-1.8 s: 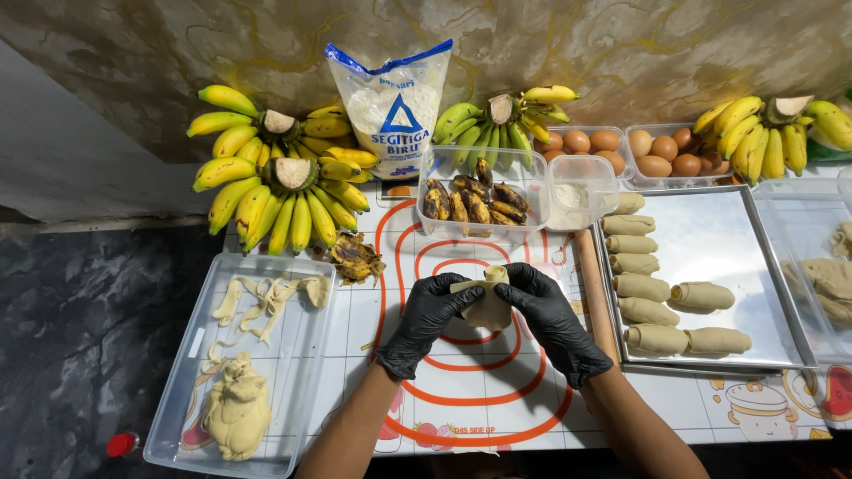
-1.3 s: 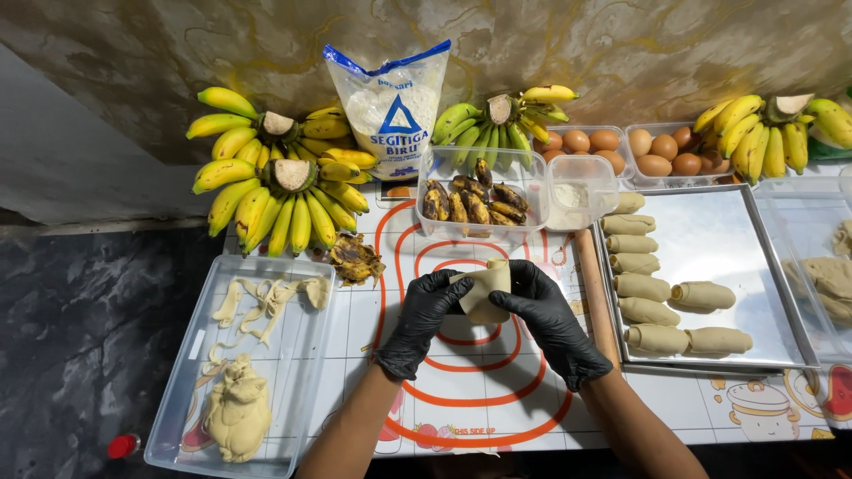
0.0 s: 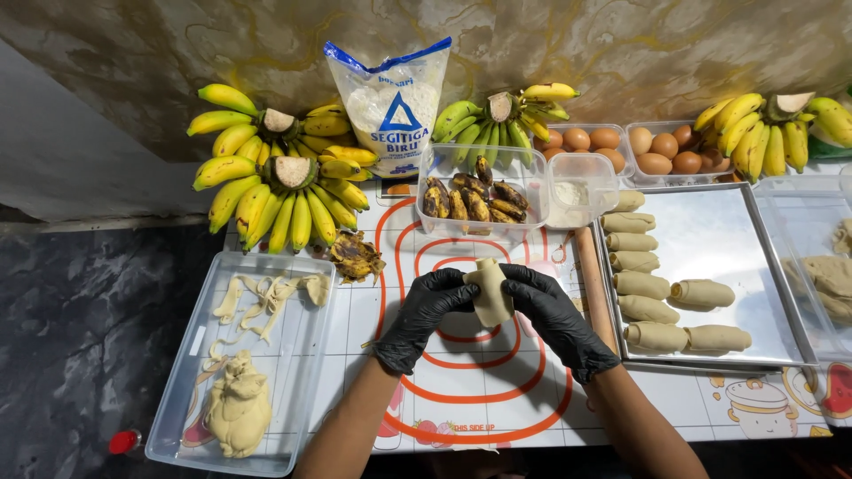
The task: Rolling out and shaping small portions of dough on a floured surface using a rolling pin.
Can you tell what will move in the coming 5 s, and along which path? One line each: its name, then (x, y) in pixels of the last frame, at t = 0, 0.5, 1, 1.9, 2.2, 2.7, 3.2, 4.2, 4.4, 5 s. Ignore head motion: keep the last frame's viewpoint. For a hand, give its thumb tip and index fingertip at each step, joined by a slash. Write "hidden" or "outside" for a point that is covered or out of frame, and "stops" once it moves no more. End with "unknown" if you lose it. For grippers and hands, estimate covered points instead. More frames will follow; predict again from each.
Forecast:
dough-wrapped banana roll: (490, 293) (492, 294) (493, 294) (488, 281) (485, 278) (476, 274) (465, 266) (474, 267) (474, 267) (474, 276)
left hand: (473, 289)/(473, 280) (471, 287)/(470, 282) (480, 287)/(477, 284) (484, 286)/(473, 266) (477, 283)/(470, 260) (464, 268)/(458, 258) (451, 260)/(453, 261) (457, 266)/(457, 261) (458, 267)/(458, 261) (457, 273)/(457, 245)
right hand: (499, 283)/(491, 265) (489, 293)/(490, 271) (496, 288)/(486, 270) (489, 301)/(483, 272) (486, 303)/(487, 266) (489, 288)/(486, 258) (474, 296)/(486, 258) (487, 287)/(503, 266) (491, 286)/(506, 271) (485, 293)/(485, 270)

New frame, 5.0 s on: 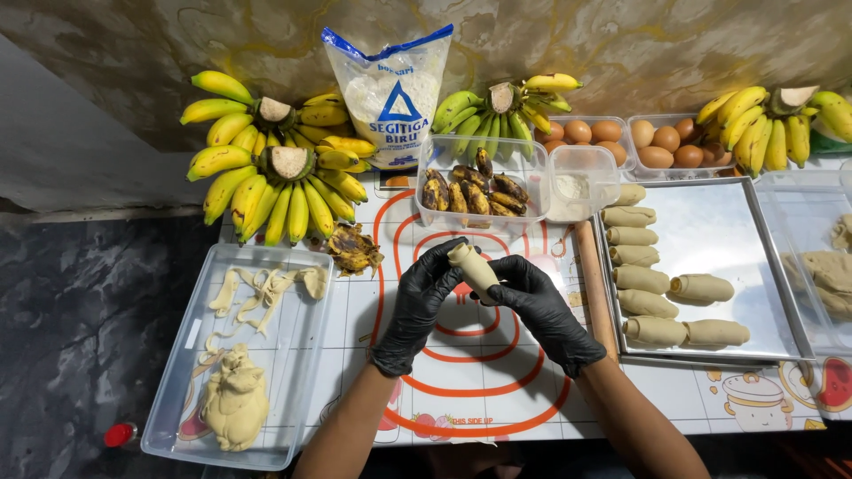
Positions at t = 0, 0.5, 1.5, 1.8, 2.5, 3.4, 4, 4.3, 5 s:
dough-wrapped banana roll: (475, 271) (489, 273) (504, 265) (503, 264) (500, 273) (489, 279) (494, 274) stops
left hand: (459, 268)/(458, 239) (473, 272)/(462, 238) (472, 272)/(470, 260) (494, 294)/(487, 257) (503, 296)/(496, 262) (482, 277)/(473, 249) (471, 282)/(498, 261) (466, 289)/(488, 280) (395, 231)/(383, 238)
right hand: (486, 289)/(487, 265) (485, 297)/(487, 257) (498, 283)/(510, 247) (490, 281)/(502, 251) (504, 271)/(506, 254) (481, 296)/(490, 262) (482, 291)/(500, 259) (486, 288)/(500, 257) (484, 281)/(496, 256)

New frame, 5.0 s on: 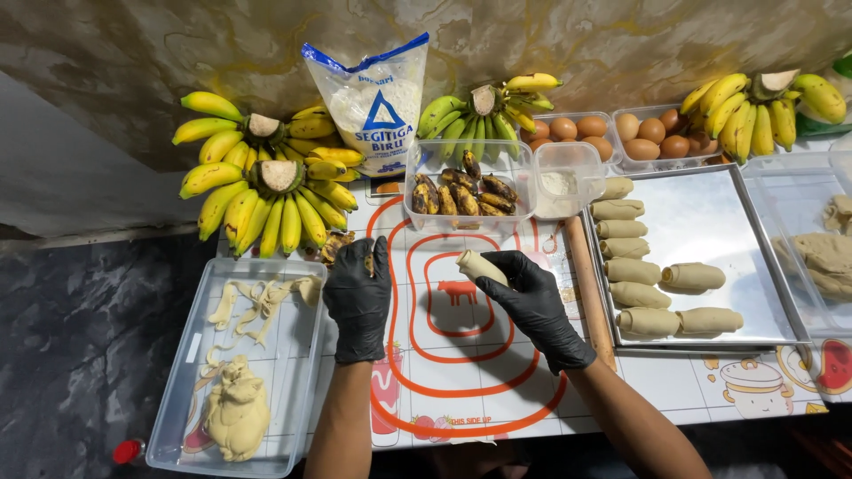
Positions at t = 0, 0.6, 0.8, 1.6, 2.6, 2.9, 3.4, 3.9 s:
dough-wrapped banana roll: (482, 269) (475, 288) (477, 286) (476, 293) (482, 289) (491, 289) (473, 287) (467, 282)
left hand: (383, 236)/(372, 243) (460, 271)/(461, 262) (448, 270)/(460, 267) (458, 261)/(471, 256) (483, 277)/(480, 273) (472, 277)/(477, 273) (460, 274)/(461, 266) (458, 262)/(461, 254)
right hand: (472, 281)/(483, 255) (478, 278)/(471, 274) (483, 275)/(474, 272) (482, 281)/(471, 274) (482, 279)/(464, 292) (506, 273)/(478, 284) (480, 285)/(460, 291) (463, 313)/(460, 281)

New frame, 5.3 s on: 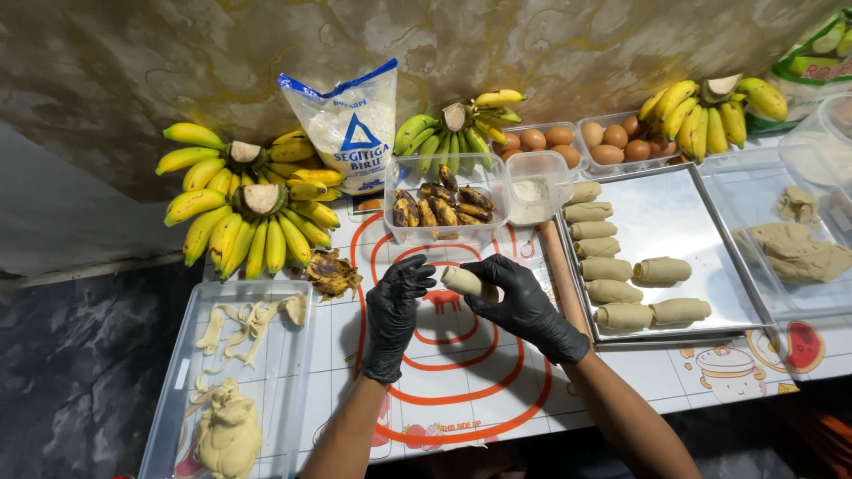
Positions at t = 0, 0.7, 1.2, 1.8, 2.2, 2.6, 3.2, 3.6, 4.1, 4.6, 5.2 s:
dough-wrapped banana roll: (469, 282) (661, 246) (658, 271) (652, 274) (658, 269) stops
dough-wrapped banana roll: (662, 270) (662, 270) (661, 294) (656, 298) (665, 291) stops
small piece of dough: (293, 309) (293, 309) (293, 309) (293, 309) (293, 309) (293, 309) (293, 309) (293, 309) (293, 309) (285, 298) (405, 279)
left hand: (415, 269)/(422, 256) (411, 275)/(430, 271) (416, 279)/(433, 273) (413, 279)/(431, 274) (413, 281)/(432, 275) (406, 279)/(426, 274) (387, 259)/(404, 269) (374, 258)/(370, 254) (303, 304)/(288, 298) (290, 299)/(280, 296) (423, 285)/(411, 263)
right hand: (468, 296)/(465, 268) (669, 257)/(650, 232) (657, 279)/(640, 259) (654, 291)/(639, 259) (671, 272)/(659, 233) (662, 285)/(650, 259) (494, 322)/(500, 271) (475, 315)/(465, 277) (478, 316)/(472, 274) (479, 315)/(471, 273) (496, 284)/(495, 263)

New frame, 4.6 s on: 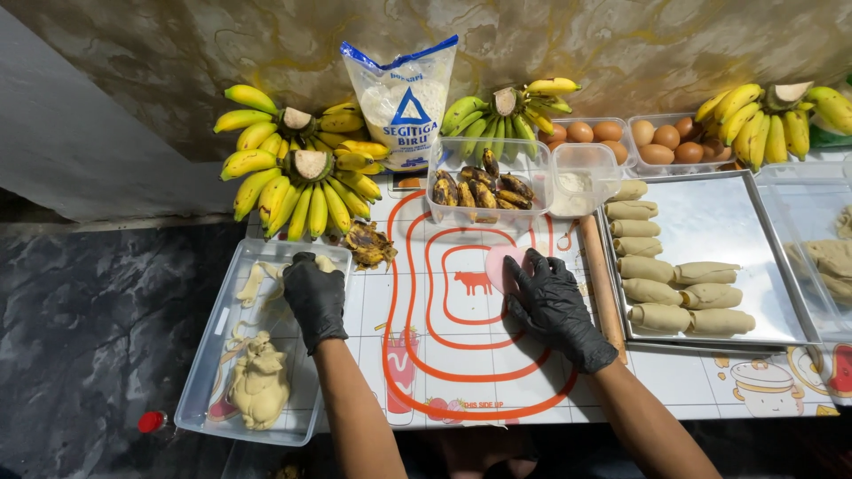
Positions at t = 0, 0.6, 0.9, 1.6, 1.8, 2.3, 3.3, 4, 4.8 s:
small piece of dough: (325, 263) (455, 249) (510, 261) (507, 275) (505, 283) (505, 261) (503, 275) (500, 294) (498, 287)
left hand: (326, 267)/(317, 262) (466, 261)/(455, 238) (511, 251)/(502, 262) (500, 261)/(509, 276) (501, 263)/(495, 298) (511, 273)/(510, 301) (509, 281)/(498, 291) (497, 269)/(491, 298) (505, 274)/(500, 301)
right hand: (511, 301)/(506, 259) (533, 271)/(535, 250) (497, 240)/(492, 263) (502, 266)/(497, 276) (504, 261)/(498, 283) (518, 243)/(503, 265) (512, 289)/(522, 253) (505, 297)/(511, 295) (496, 260)/(494, 285)

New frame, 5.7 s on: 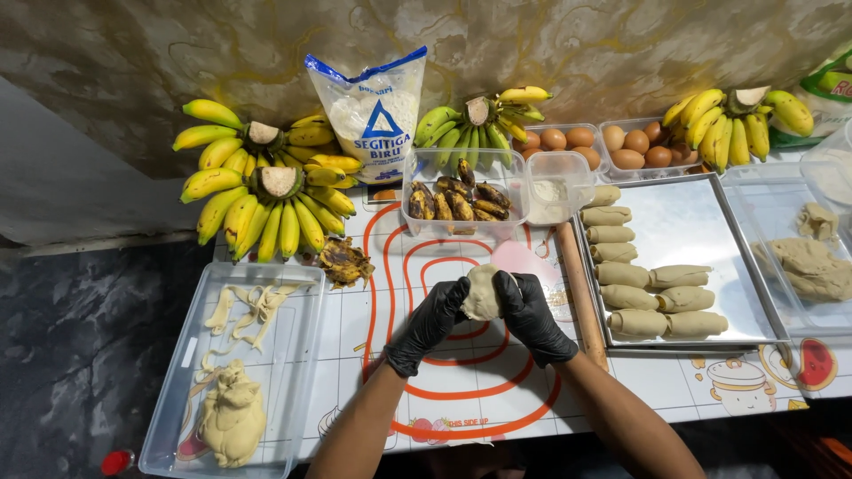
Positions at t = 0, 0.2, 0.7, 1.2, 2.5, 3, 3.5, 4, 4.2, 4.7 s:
left hand: (477, 294)/(465, 275) (482, 280)/(480, 310) (486, 281)/(491, 294) (483, 290)/(486, 302) (485, 290)/(479, 313) (490, 277)/(484, 304) (493, 285)/(487, 307) (504, 301)/(490, 296) (504, 294)/(488, 293) (498, 274)/(483, 289)
right hand: (491, 273)/(493, 309) (503, 285)/(499, 296) (473, 282)/(476, 275) (467, 273)/(477, 290) (480, 281)/(483, 301) (478, 288)/(481, 306) (501, 298)/(500, 274) (488, 274)/(487, 296) (485, 262)/(479, 300) (479, 279)/(483, 303)

